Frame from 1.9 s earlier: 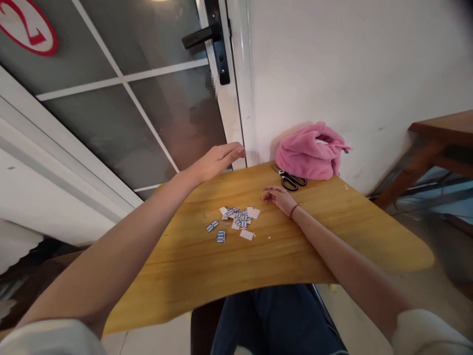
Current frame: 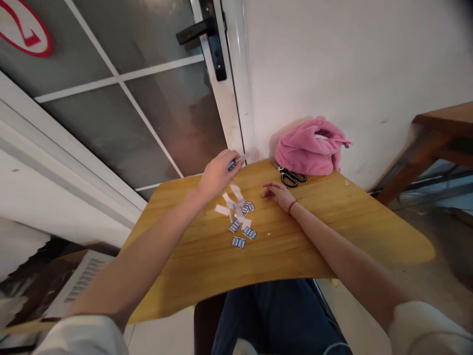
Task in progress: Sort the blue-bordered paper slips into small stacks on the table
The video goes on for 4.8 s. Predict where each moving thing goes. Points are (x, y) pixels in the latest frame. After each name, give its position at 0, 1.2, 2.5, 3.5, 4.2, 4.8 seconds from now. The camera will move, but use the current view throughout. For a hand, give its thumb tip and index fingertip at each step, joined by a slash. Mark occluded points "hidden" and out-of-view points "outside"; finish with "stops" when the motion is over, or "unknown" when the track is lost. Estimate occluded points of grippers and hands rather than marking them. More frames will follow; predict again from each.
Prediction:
bunch of blue-bordered paper slips: (239, 215) (251, 210) (232, 218) (211, 213) (210, 218) (208, 222)
left hand: (241, 162)/(239, 165) (260, 208)/(257, 195) (235, 235)/(227, 205) (223, 201)/(223, 203) (208, 212)/(210, 201) (215, 219)/(219, 203)
right hand: (265, 186)/(263, 187) (263, 189)/(260, 186) (244, 208)/(242, 199) (241, 198)/(241, 193) (224, 219)/(228, 203) (223, 209)/(224, 204)

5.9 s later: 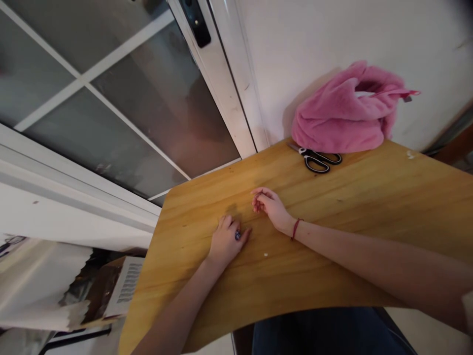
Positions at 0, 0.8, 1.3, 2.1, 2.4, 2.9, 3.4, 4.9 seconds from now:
bunch of blue-bordered paper slips: (237, 235) (205, 170) (209, 168) (208, 174) (210, 171) (211, 165) (218, 170) (262, 205)
left hand: (248, 229)/(239, 235) (228, 147)/(214, 159) (242, 154)/(217, 160) (221, 167)/(220, 167) (227, 176)/(223, 172) (227, 167)/(221, 171) (230, 176)/(225, 178) (242, 163)/(237, 166)
right hand: (256, 196)/(254, 194) (256, 200)/(253, 194) (255, 200)/(250, 199) (254, 198)/(252, 198) (255, 195)/(254, 196) (260, 189)/(258, 191) (266, 182)/(263, 185) (267, 181)/(264, 183)

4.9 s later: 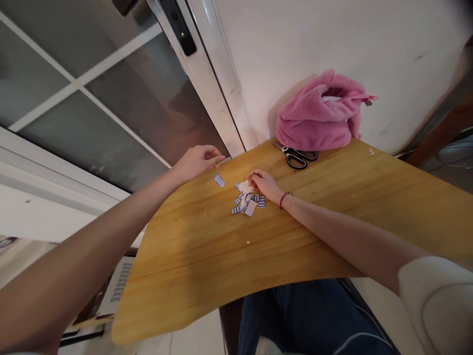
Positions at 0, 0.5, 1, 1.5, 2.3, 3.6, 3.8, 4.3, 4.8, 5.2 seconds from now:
bunch of blue-bordered paper slips: (247, 199) (250, 201) (253, 191) (247, 203) (240, 206) (234, 214) (234, 216) (237, 216) (235, 216) (242, 216)
left hand: (224, 159)/(221, 163) (259, 215)/(244, 181) (257, 191)/(254, 186) (249, 188)/(247, 191) (231, 205)/(234, 197) (230, 210)/(230, 204) (231, 207)/(231, 201) (237, 227)/(232, 218) (235, 219)/(230, 211) (248, 219)/(241, 209)
right hand: (251, 177)/(248, 179) (259, 172)/(255, 173) (258, 172)/(254, 174) (252, 183)/(251, 179) (241, 195)/(239, 187) (241, 209)/(235, 196) (249, 194)/(240, 187) (242, 214)/(235, 198) (239, 204)/(236, 196) (241, 189)/(240, 189)

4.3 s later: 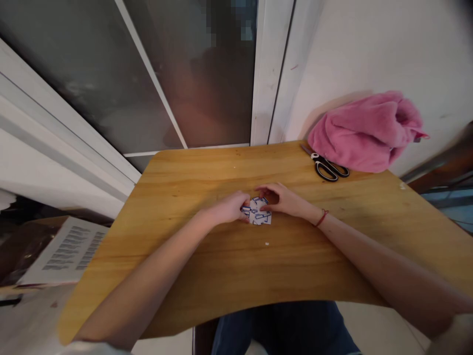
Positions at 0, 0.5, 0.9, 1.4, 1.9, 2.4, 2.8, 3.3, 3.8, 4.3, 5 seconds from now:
bunch of blue-bordered paper slips: (257, 211) (261, 211) (264, 212) (263, 204) (261, 196) (269, 186) (270, 184) (266, 190) (264, 195) (261, 193) (259, 192)
left hand: (249, 222)/(246, 211) (258, 214)/(251, 204) (266, 217)/(258, 204) (263, 208)/(256, 196) (262, 199)/(257, 188) (266, 211)/(260, 201) (260, 214)/(259, 208) (257, 197)/(257, 196) (256, 197)/(252, 192) stops
right hand: (260, 209)/(254, 190) (260, 199)/(256, 188) (269, 182)/(264, 182) (269, 185)/(261, 186) (260, 197)/(262, 194) (267, 188)/(268, 181) (267, 187)/(266, 183) (263, 195)/(261, 189) (261, 198)/(257, 193) stops

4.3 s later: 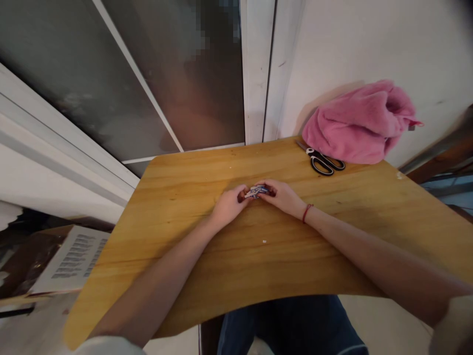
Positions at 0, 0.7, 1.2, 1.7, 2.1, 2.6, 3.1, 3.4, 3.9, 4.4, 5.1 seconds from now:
left hand: (251, 198)/(249, 196) (251, 197)/(248, 193) (253, 196)/(248, 195) (251, 198)/(248, 194) (250, 200)/(248, 194) (249, 198)/(247, 195) (249, 199)/(246, 192) (251, 196)/(248, 190) (255, 196)/(250, 185) (251, 197)/(250, 189) (251, 197)/(249, 192)

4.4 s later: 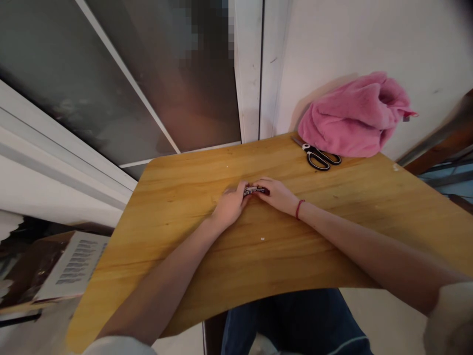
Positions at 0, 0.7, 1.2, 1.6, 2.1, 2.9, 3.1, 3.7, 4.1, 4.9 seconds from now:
left hand: (248, 195)/(247, 187) (248, 195)/(246, 190) (246, 195)/(245, 190) (246, 194)/(244, 191) (248, 194)/(244, 195) (248, 199)/(244, 198) (250, 199)/(245, 197) (250, 198)/(248, 195) stops
right hand: (256, 192)/(250, 192) (255, 193)/(249, 188) (255, 192)/(249, 186) (255, 192)/(249, 187) (255, 193)/(249, 187) (254, 196)/(247, 189) (253, 194)/(248, 189) (260, 184)/(258, 185) (262, 185)/(259, 186) (261, 189)/(258, 189)

